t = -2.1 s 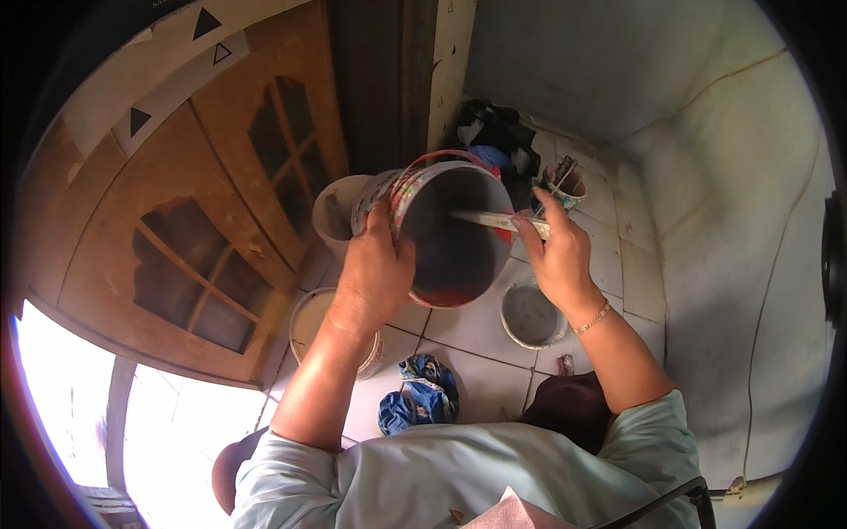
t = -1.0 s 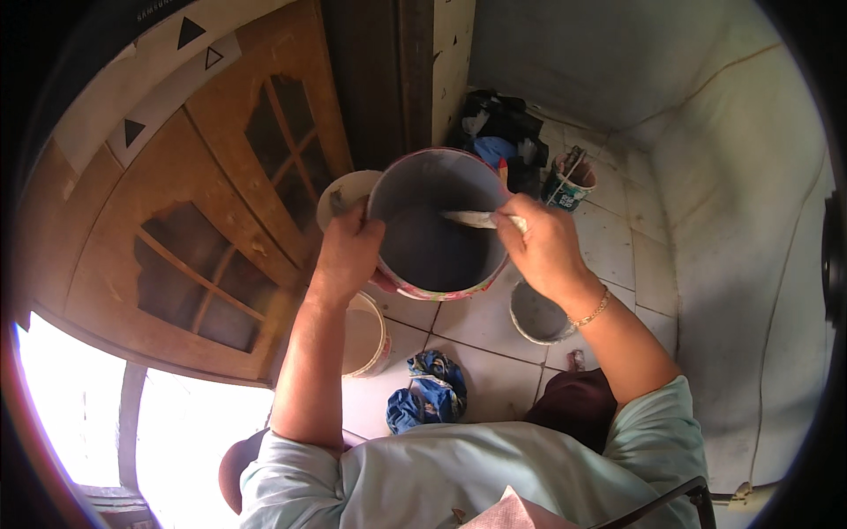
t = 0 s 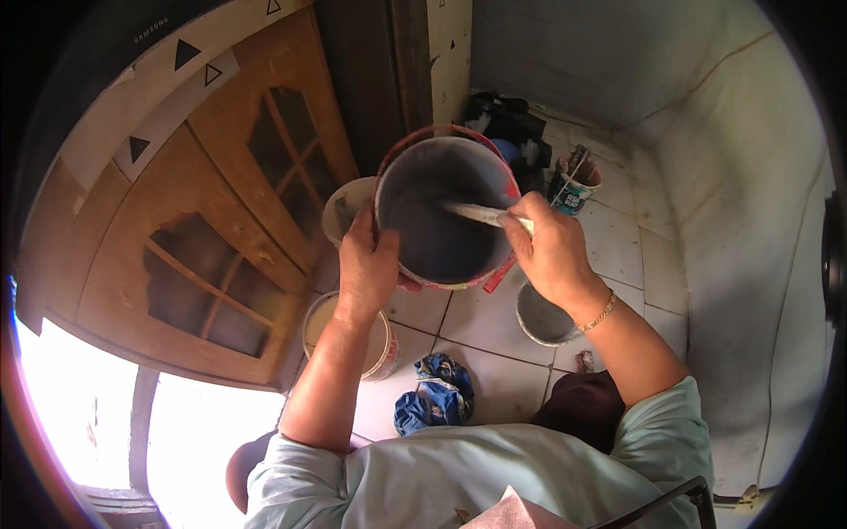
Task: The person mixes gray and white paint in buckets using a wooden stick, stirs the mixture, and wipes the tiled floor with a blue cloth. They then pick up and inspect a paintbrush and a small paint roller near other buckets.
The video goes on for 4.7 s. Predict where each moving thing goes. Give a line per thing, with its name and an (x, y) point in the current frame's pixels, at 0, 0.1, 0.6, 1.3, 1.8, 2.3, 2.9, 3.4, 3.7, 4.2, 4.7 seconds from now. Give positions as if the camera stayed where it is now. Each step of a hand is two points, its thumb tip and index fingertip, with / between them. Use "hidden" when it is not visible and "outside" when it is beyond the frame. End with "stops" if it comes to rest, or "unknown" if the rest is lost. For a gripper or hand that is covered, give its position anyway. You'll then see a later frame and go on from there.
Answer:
red-rimmed bucket of gray paint: (446, 212) (447, 221) (511, 252) (575, 297) (580, 300) (581, 301) (596, 281) (607, 282) (608, 280) (601, 280) (590, 277)
wooden stirring stick: (484, 214) (487, 221) (546, 227) (570, 261) (591, 266) (600, 274) (599, 287) (593, 296) stops
left hand: (392, 230)/(396, 202) (395, 238)/(396, 205) (434, 248)/(416, 234) (467, 288)/(446, 296) (499, 290)/(475, 297) (536, 285)/(513, 283) (556, 298)/(537, 289) (566, 301)/(551, 288) (569, 302)/(560, 291) (571, 308)/(562, 297) (570, 310)/(562, 301)
right hand: (510, 220)/(522, 214) (514, 225)/(526, 219) (584, 222)/(581, 225) (595, 248)/(592, 254) (609, 254)/(608, 259) (612, 258)/(612, 264) (613, 269)/(613, 276) (601, 271)/(599, 270) (599, 273)/(597, 269) (593, 268)/(590, 267) (592, 269)/(588, 267)

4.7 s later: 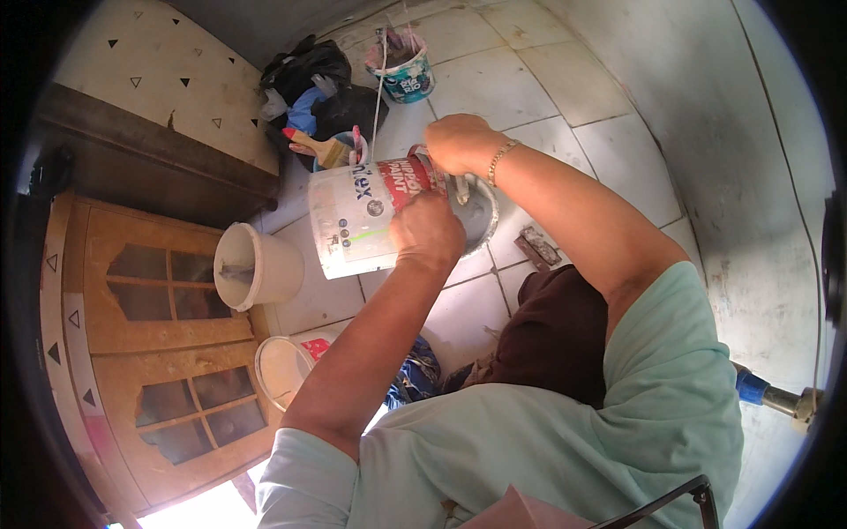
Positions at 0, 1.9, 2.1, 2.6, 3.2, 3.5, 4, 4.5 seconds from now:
red-rimmed bucket of gray paint: (371, 216) (310, 281) (312, 272) (282, 292) stops
wooden stirring stick: (462, 189) (322, 264) (321, 288) (309, 281) (300, 296) (297, 303) stops
white bucket with red label: (291, 368) (291, 368) (291, 368) (291, 368) (291, 368) (291, 368) (288, 375) (265, 357)
left hand: (449, 218)/(436, 213) (300, 305)/(305, 304) (316, 304)/(317, 307) (257, 303)/(257, 298) (250, 318)/(248, 308) (243, 335)/(245, 328) (339, 428)/(341, 403) (323, 404)/(308, 370)
right hand: (446, 154)/(446, 153) (312, 264)/(312, 255) (312, 288)/(305, 279) (297, 289)/(290, 280) (359, 316)/(363, 307) (397, 288)/(407, 279) (364, 361)/(360, 352) (333, 348)/(323, 331)

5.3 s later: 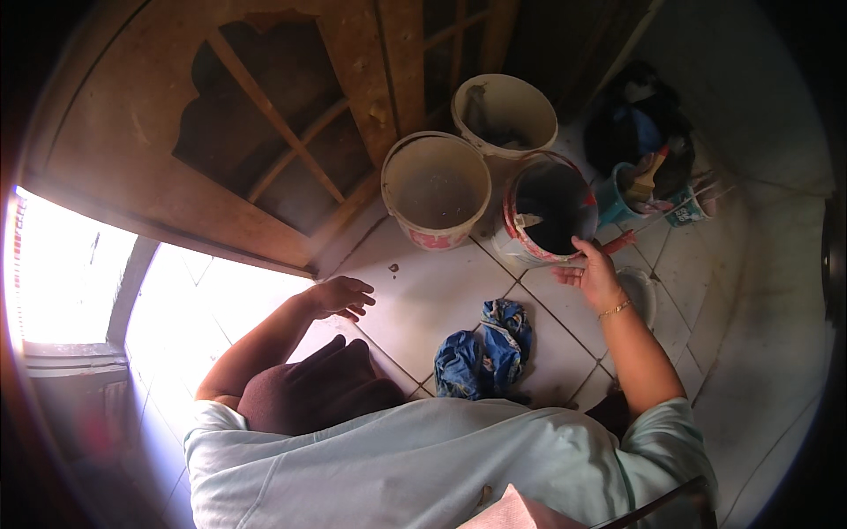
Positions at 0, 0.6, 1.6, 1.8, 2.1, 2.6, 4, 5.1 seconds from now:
red-rimmed bucket of gray paint: (547, 212) (476, 288) (352, 268) stops
blue patterned cloth: (483, 352) (483, 352) (470, 370) (471, 353) (509, 294) (480, 363) (465, 341) (465, 341)
teal plastic dipper: (625, 196) (625, 196) (625, 196) (625, 196) (625, 196) (625, 196) (629, 193) (567, 164)
left hand: (367, 299)/(372, 291) (357, 339)/(364, 327) (346, 351)/(359, 334) (328, 377)/(356, 365) (359, 373)/(360, 361) (380, 364)/(377, 347) (398, 360)/(392, 345) (394, 357)/(389, 346)
right hand: (584, 237)/(572, 242) (529, 299)/(524, 279) (495, 361)/(482, 343) (499, 319)/(495, 312) (530, 222)/(537, 205) (482, 315)/(479, 312) (582, 212)/(620, 208) (540, 195)/(562, 187)

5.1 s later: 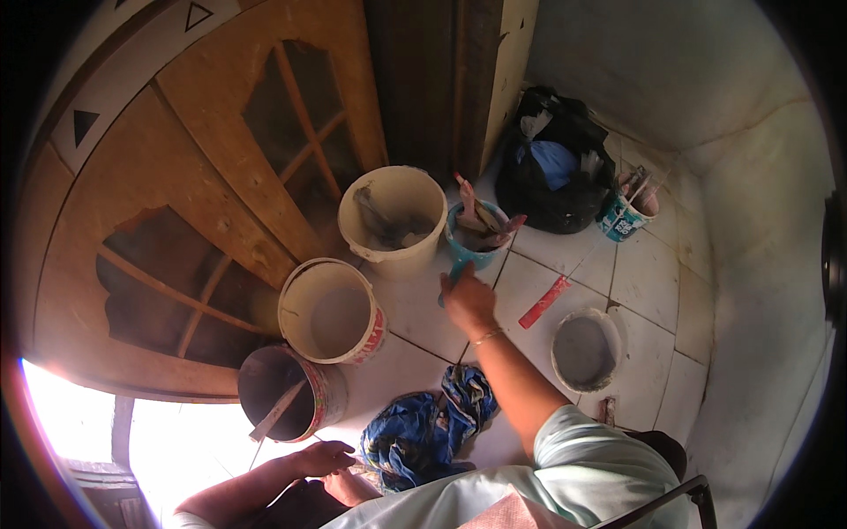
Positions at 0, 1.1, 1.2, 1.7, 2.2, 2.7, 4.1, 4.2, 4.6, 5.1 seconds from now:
blue patterned cloth: (423, 427) (423, 427) (423, 427) (423, 427) (423, 427) (429, 431) (422, 401) (429, 400) (471, 394) (437, 393)
wooden paintbrush with red tip: (468, 206) (515, 194) (528, 195) (530, 199) (616, 290) (652, 349) (610, 358) stops
left hand: (354, 460)/(353, 450) (359, 474)/(358, 464) (357, 472)/(354, 459) (394, 467)/(390, 446) (496, 415)/(492, 395) (483, 417)/(476, 371) (410, 312)/(411, 322) (412, 310)/(425, 318) (447, 342)/(457, 343) (424, 361)/(427, 356)
right hand: (454, 276)/(477, 259) (519, 170)/(516, 171) (540, 168)/(534, 165) (558, 185)/(552, 178) (658, 260)/(644, 255) (694, 323)/(683, 311) (644, 349)/(647, 350) (642, 341)/(646, 335) (478, 362)/(469, 368) (434, 370)/(433, 368)

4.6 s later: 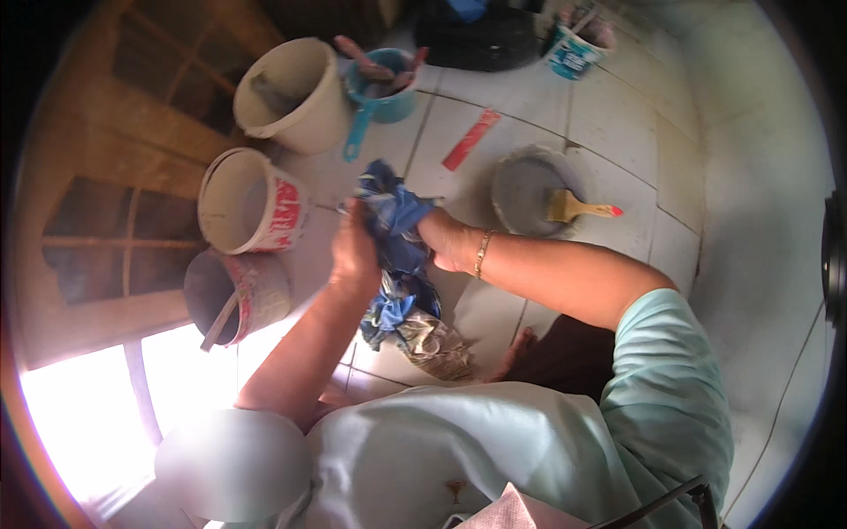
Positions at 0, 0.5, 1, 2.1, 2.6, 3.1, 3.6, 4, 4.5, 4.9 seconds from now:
blue patterned cloth: (400, 258) (376, 265) (400, 281) (428, 310) (405, 307) stops
small paint roller sleeve: (577, 272) (577, 272) hidden (617, 282) (653, 234) (662, 219) (640, 229) (636, 230) (633, 235) (629, 232)
left hand: (347, 202)/(369, 203) (353, 232)/(358, 227) (406, 287)/(391, 258) (431, 301)/(425, 268) (336, 225)/(326, 203) outside/(153, 514) outside unknown
right hand: (386, 218)/(385, 227) (362, 239)/(364, 238) (550, 288)/(565, 291) (604, 281)/(611, 273) (641, 234)/(645, 220) (646, 210)/(654, 200) (627, 223)/(633, 215) (623, 229)/(628, 220) stops

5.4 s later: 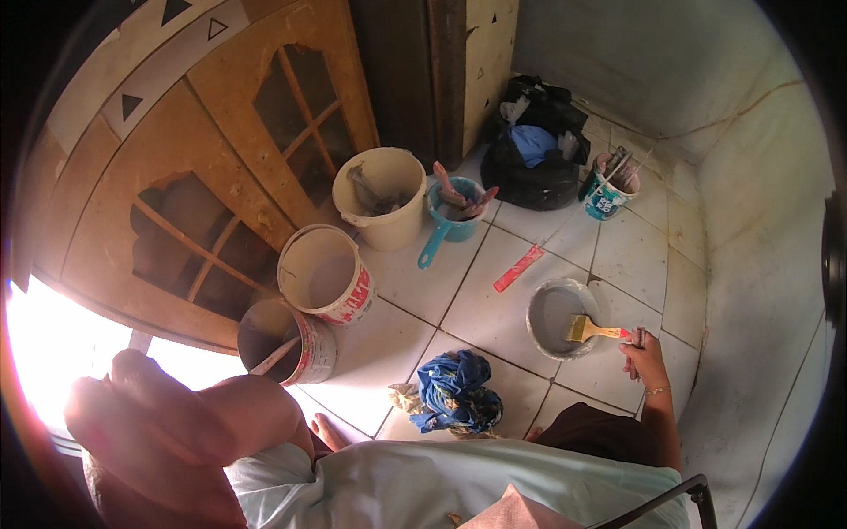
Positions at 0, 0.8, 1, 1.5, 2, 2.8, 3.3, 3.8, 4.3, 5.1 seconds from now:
blue patterned cloth: (451, 393) (451, 393) (451, 393) (451, 393) (451, 393) (493, 351) (477, 372) (471, 385) (451, 413) (451, 413)
small paint roller sleeve: (634, 350) (633, 354) (636, 356) (647, 329) (644, 251) (613, 201) (616, 205) hidden hidden hidden
small teal paint tub: (610, 189) (610, 189) (610, 189) (610, 189) (610, 189) (607, 187) (606, 193) (593, 214) (585, 222) (530, 223)
long roller frame with red handle: (541, 246) (541, 246) (541, 246) (541, 246) (541, 246) (541, 246) (541, 246) (541, 246) (520, 313) (482, 317)
left hand: outside outside (203, 497)/(214, 482) (320, 390)/(296, 338) (441, 397)/(440, 350) (450, 408)/(468, 371) (449, 410)/(467, 373) (460, 410)/(467, 356) (494, 371)/(480, 333) (452, 376)/(450, 360)
right hand: (624, 348)/(629, 341) (623, 348)/(627, 342) (625, 350)/(630, 344) (637, 327)/(641, 322) (631, 238)/(635, 242) (611, 196)/(615, 197) (609, 205)/(617, 202) (596, 234)/(604, 236) (583, 246)/(593, 246) (528, 249)/(536, 250)

